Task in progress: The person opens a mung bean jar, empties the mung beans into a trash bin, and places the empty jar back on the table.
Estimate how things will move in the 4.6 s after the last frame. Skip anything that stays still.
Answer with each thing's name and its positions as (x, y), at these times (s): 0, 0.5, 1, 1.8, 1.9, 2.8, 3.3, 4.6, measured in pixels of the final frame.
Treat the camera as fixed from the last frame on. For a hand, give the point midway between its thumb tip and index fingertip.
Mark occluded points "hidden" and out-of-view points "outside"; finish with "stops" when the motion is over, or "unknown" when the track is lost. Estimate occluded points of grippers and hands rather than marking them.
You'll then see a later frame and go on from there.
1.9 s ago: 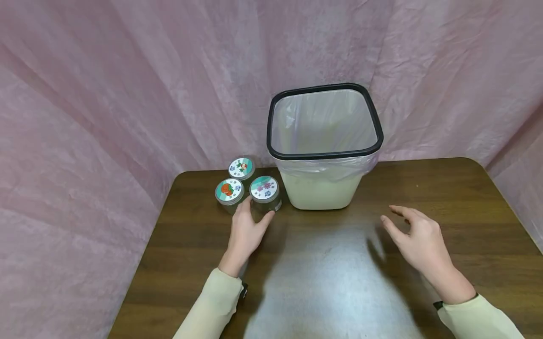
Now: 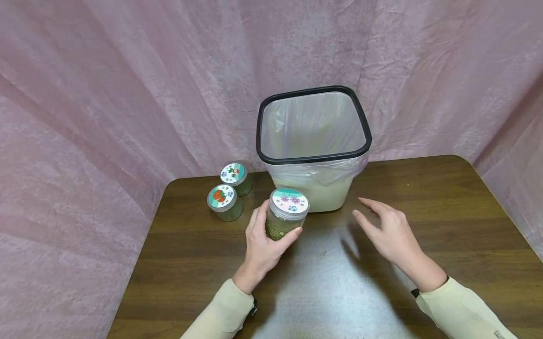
clear plastic mung bean jar: (285, 218) (317, 216) stops
jar lid with purple flower label: (289, 202) (330, 208) (336, 212) stops
left hand: (283, 214) (316, 216) (320, 219) stops
right hand: (354, 204) (345, 200) (331, 209) stops

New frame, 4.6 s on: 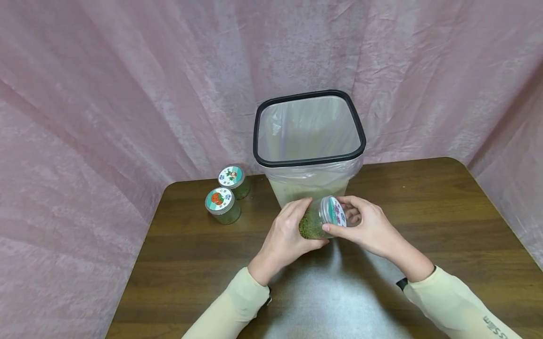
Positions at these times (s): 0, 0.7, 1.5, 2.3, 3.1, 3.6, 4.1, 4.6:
jar lid with purple flower label: (334, 214) (334, 215) (335, 216) (336, 217) (336, 218) (339, 220) (344, 219) (354, 209)
right hand: (328, 213) (327, 214) (329, 213) (330, 215) (329, 213) (332, 219) (336, 216) (348, 208)

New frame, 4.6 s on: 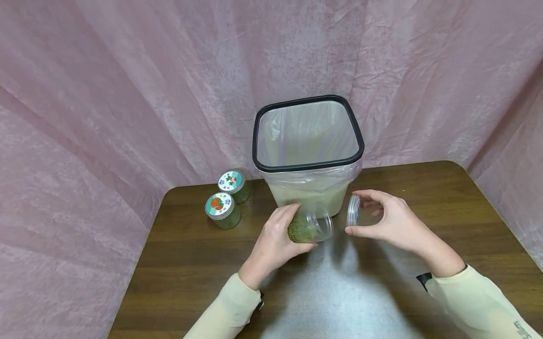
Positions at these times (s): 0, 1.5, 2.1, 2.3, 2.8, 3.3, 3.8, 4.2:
clear plastic mung bean jar: (310, 226) (299, 222) (295, 221) (294, 221) (291, 221) (270, 214) (242, 198) (233, 182)
jar lid with purple flower label: (353, 213) (380, 207) (384, 211) stops
left hand: (306, 224) (295, 222) (292, 221) (291, 221) (288, 221) (267, 214) (241, 198) (232, 183)
right hand: (347, 212) (376, 204) (381, 212) (382, 215) (383, 216) (389, 190) (382, 145) (364, 130)

